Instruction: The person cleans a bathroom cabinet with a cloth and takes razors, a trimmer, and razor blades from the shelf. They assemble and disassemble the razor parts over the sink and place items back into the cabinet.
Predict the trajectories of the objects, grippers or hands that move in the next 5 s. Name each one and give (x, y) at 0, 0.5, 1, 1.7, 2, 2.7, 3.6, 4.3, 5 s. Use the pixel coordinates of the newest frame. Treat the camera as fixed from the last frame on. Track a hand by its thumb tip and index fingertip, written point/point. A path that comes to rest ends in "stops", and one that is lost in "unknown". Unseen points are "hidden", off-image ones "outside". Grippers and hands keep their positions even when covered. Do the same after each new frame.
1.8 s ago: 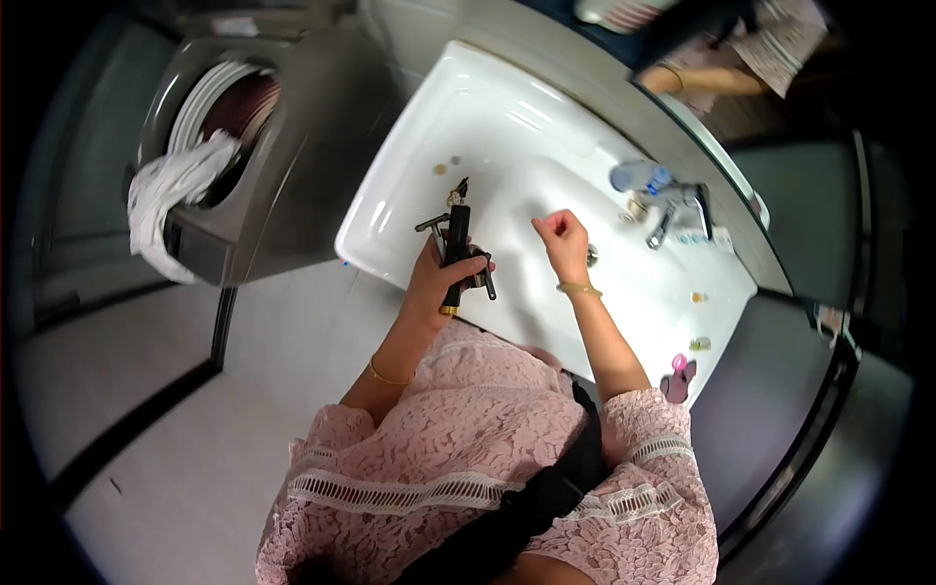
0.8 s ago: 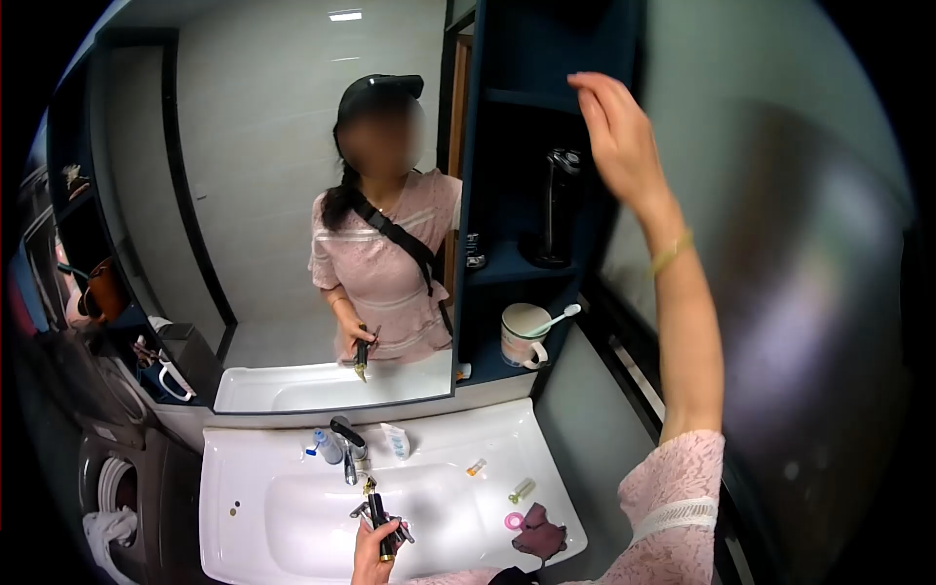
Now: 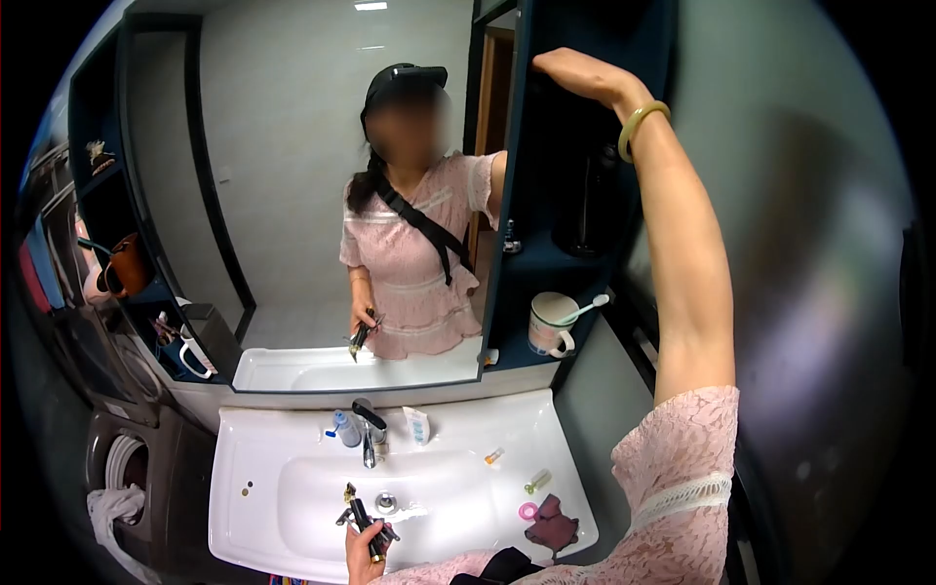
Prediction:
black and gold hair trimmer: (363, 521) (364, 526) (364, 525) (363, 523) (364, 523) (374, 519) (381, 526) stops
mauve cleaning cloth: (551, 525) (551, 525) (551, 525) (551, 525) (551, 525) (551, 525) (551, 525) (562, 522) (655, 118)
small razor blade pack: hidden hidden hidden (560, 57) (581, 58) (604, 284) (524, 533) stops
silver safety razor: (348, 518) (348, 525) (348, 523) (349, 522) (349, 522) (359, 514) (369, 521) stops
left hand: (379, 524)/(368, 519) (380, 528)/(368, 524) (381, 528)/(368, 520) (380, 525)/(368, 522) (380, 526)/(370, 523) (391, 526)/(379, 510) (398, 529)/(387, 524) stops
right hand: (527, 62)/(532, 71) (524, 68)/(537, 79) (544, 83)/(540, 73) (577, 49)/(574, 46) (600, 52)/(599, 46) (631, 284)/(630, 275) (537, 533)/(543, 519) (562, 516)/(572, 505) (667, 95)/(664, 73)

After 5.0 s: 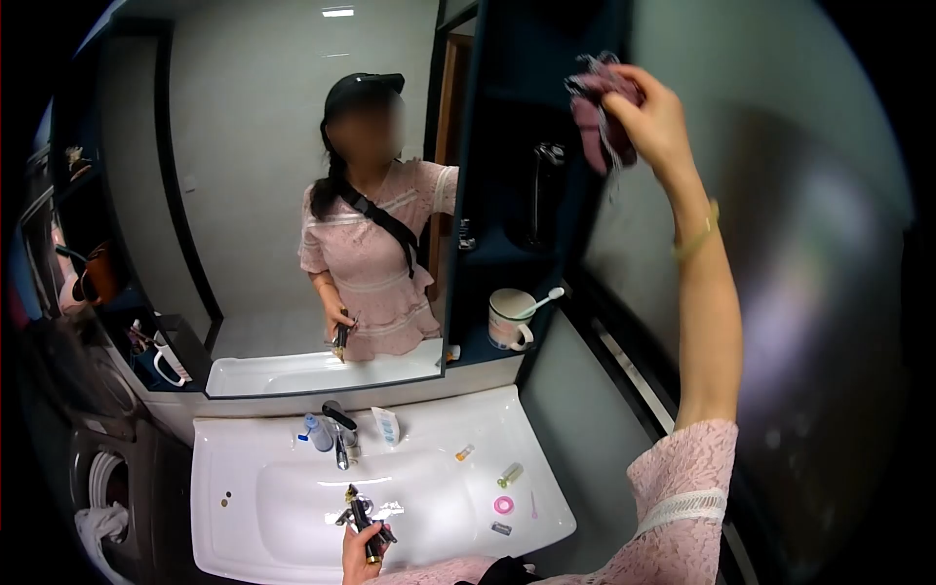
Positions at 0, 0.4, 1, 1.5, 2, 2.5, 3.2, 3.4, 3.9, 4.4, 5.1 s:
black and gold hair trimmer: (361, 522) (339, 534) (346, 530) (338, 534) (338, 529) (341, 529) (344, 529) (340, 532) (347, 529) (346, 533) (346, 524)
mauve cleaning cloth: (601, 117) (536, 80) (507, 85) (504, 90) (542, 92) hidden hidden hidden hidden hidden (498, 62)
silver safety razor: (347, 521) (323, 533) (330, 530) (323, 535) (323, 530) (325, 530) (329, 532) (326, 534) (332, 530) (332, 535) (332, 527)
bunch of small black razor parts: (385, 537) (361, 542) (370, 537) (363, 541) (363, 538) (365, 537) (369, 539) (366, 541) (372, 538) stops
left hand: (378, 525)/(368, 519) (359, 531)/(348, 523) (360, 530)/(348, 525) (360, 539)/(354, 532) (353, 530)/(341, 524) (355, 529)/(344, 525) (358, 529)/(347, 527) (354, 532)/(341, 529) (361, 530)/(348, 524) (365, 529)/(367, 534) (364, 526)/(364, 528)
right hand: (614, 96)/(612, 75) (532, 85)/(543, 92) (477, 70)/(486, 82) (477, 83)/(474, 79) (493, 62)/(480, 52) (485, 76)/(488, 83) (481, 76)/(482, 78) (482, 77)/(480, 73) (484, 74)/(471, 65) (493, 68)/(489, 63) (495, 73)/(487, 65)

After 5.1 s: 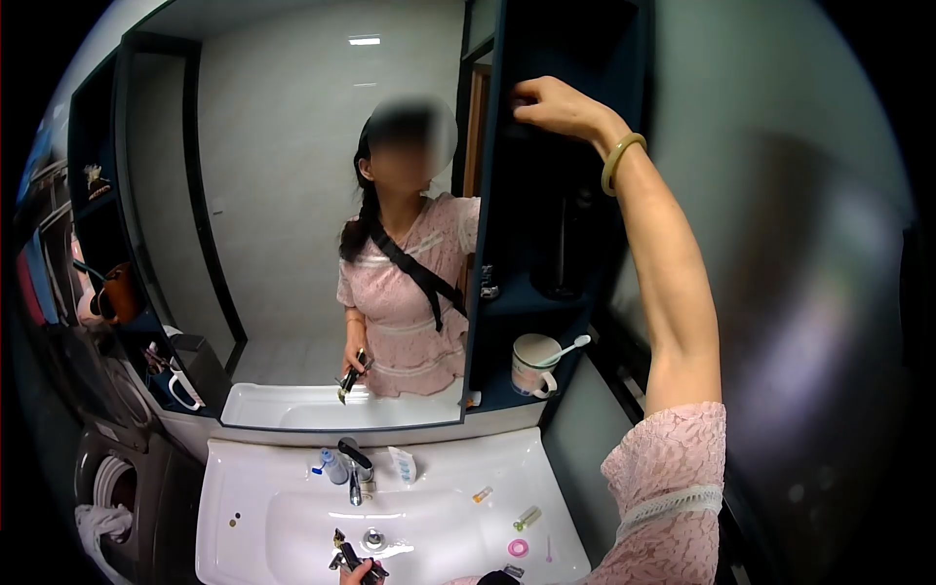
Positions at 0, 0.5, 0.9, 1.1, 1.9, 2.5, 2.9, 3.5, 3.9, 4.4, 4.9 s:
mauve cleaning cloth: (521, 99) (585, 91) (559, 119) hidden hidden (614, 122) (591, 123) (555, 126) (551, 119) (532, 115) (565, 115)
left hand: (370, 564)/(370, 565) (366, 562)/(367, 557) (385, 575)/(374, 559) (389, 577)/(372, 556) (368, 558)/(369, 558) (374, 557)/(375, 558) (374, 558)/(374, 559) (378, 555)/(384, 562) (380, 556)/(384, 558) (380, 557)/(383, 561) (367, 559)/(373, 559)
right hand: (517, 111)/(510, 102) (593, 83)/(580, 73) (568, 113)/(549, 116) (553, 118)/(548, 124) (517, 107)/(510, 110) (505, 114)/(506, 122) (514, 106)/(501, 110) (542, 157)/(530, 126) (596, 164)/(554, 126) (517, 121)/(491, 100) (581, 112)/(574, 113)

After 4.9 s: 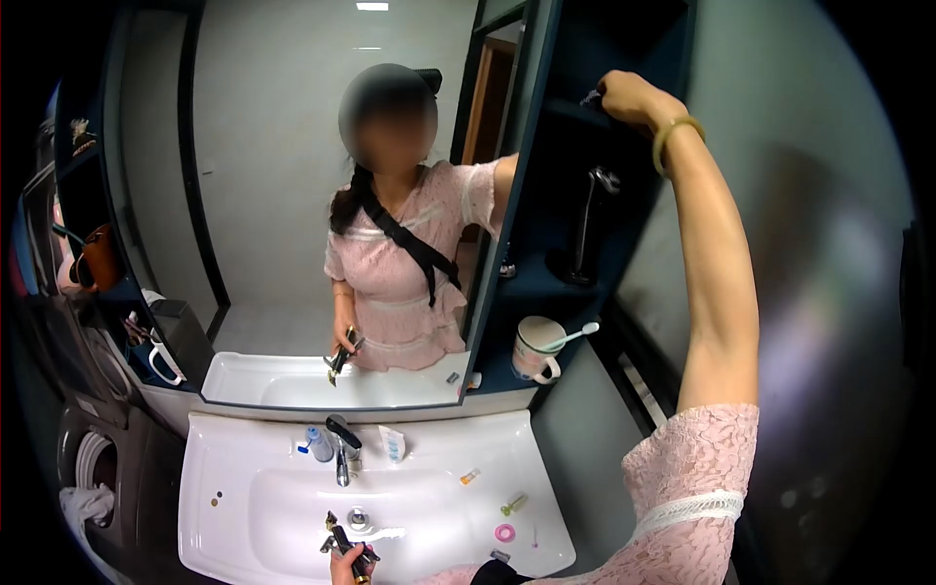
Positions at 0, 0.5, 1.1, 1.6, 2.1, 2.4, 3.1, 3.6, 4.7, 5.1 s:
black and gold hair trimmer: (345, 547) (344, 540) (346, 547) (350, 539) (353, 546) (357, 545) (375, 538) (389, 545) (456, 507) (480, 509)
mauve cleaning cloth: (595, 98) (687, 166) (621, 290) (596, 450) (542, 540) stops
silver safety razor: (329, 547) (329, 538) (330, 544) (336, 533) (339, 539) (344, 538) (361, 537) (373, 539) (395, 550) (393, 548)
bunch of small black razor parts: (369, 557) (366, 553) (369, 560) (371, 553) (371, 560) (377, 560) (397, 552) (409, 566) stops
left hand: (357, 546)/(363, 546) (357, 541)/(347, 536) (359, 549)/(351, 545) (363, 541)/(355, 532) (367, 547)/(357, 544) (372, 547)/(364, 542) (396, 545)/(378, 535) (409, 559)/(393, 542) (417, 564)/(416, 555) (414, 559)/(411, 550)
right hand: (615, 97)/(606, 96) (673, 132)/(666, 126) (627, 281)/(626, 266) (615, 431)/(609, 415) (554, 532)/(553, 521) (551, 539)/(565, 527) (409, 561)/(415, 551) (403, 533)/(405, 532) (474, 484)/(460, 484) (495, 487)/(465, 498)

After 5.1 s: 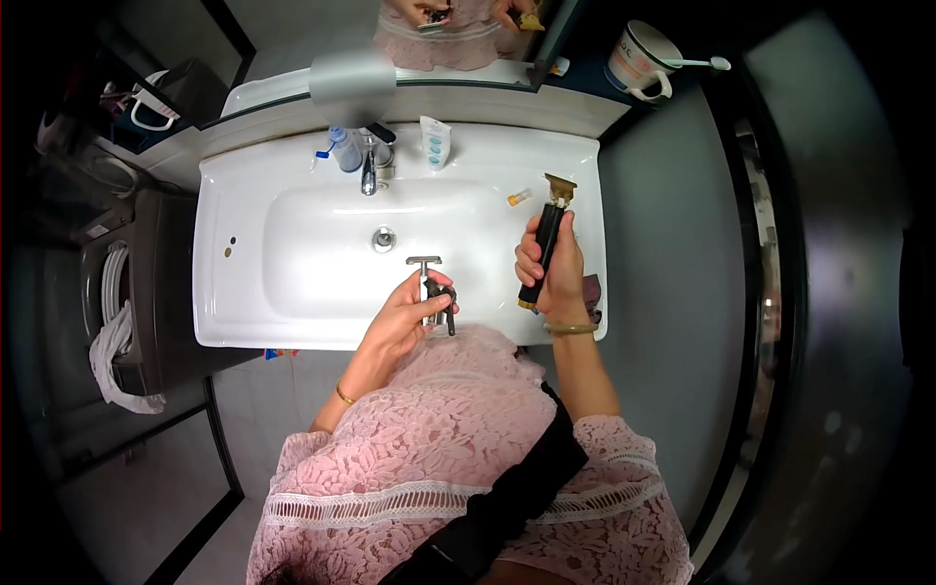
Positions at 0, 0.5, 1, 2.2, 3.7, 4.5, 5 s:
black and gold hair trimmer: (546, 241) (870, 127) hidden hidden hidden hidden hidden
silver safety razor: (424, 281) (419, 276) (392, 274) (378, 274) (433, 261) (453, 261) (523, 209)
bunch of small black razor parts: (445, 306) (438, 303) (415, 298) (407, 295) (451, 299) (463, 301) (466, 308)
left hand: (448, 298)/(447, 285) (439, 295)/(436, 283) (414, 287)/(411, 277) (403, 286)/(399, 277) (454, 287)/(456, 261) (469, 289)/(457, 262) (472, 304)/(479, 279)
right hand: (572, 216)/(530, 222) (844, 141)/(863, 111) unknown

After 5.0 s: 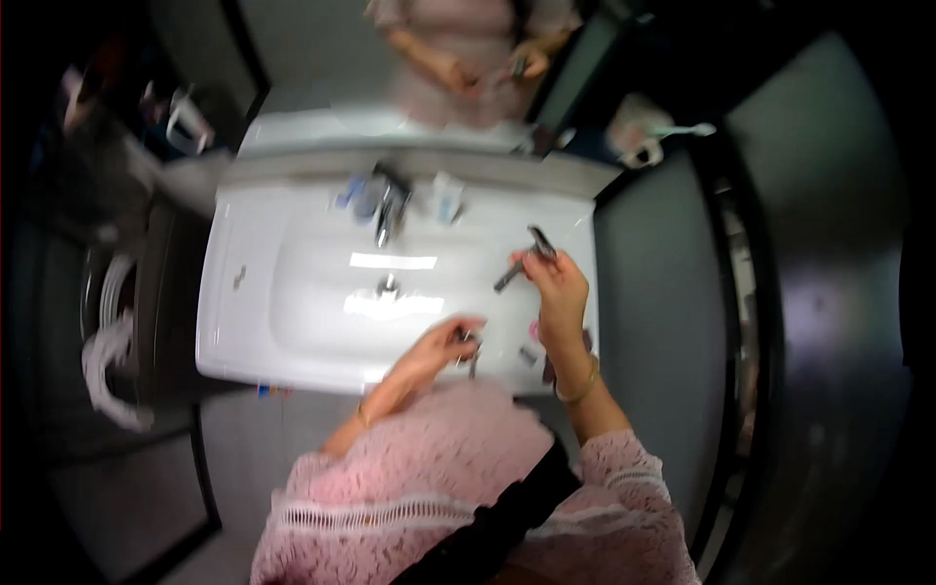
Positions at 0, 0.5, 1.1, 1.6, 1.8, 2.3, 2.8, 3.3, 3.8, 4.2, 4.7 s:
small silver razor part: hidden hidden hidden hidden hidden hidden hidden (434, 269) (456, 269) (463, 266) (508, 239)
bunch of small black razor parts: (469, 351) (447, 343) (421, 342) (415, 341) (425, 338) (423, 341) (419, 308) (427, 268) (438, 278) (439, 277) (456, 276)
left hand: (475, 347)/(483, 325) (451, 337)/(458, 321) (423, 333)/(424, 326) (418, 332)/(418, 328) (426, 329)/(426, 322) (426, 331)/(425, 328) (411, 296)/(415, 287) (430, 245)/(440, 235) (433, 249)/(459, 236) (431, 249)/(461, 234) (440, 247)/(472, 238)

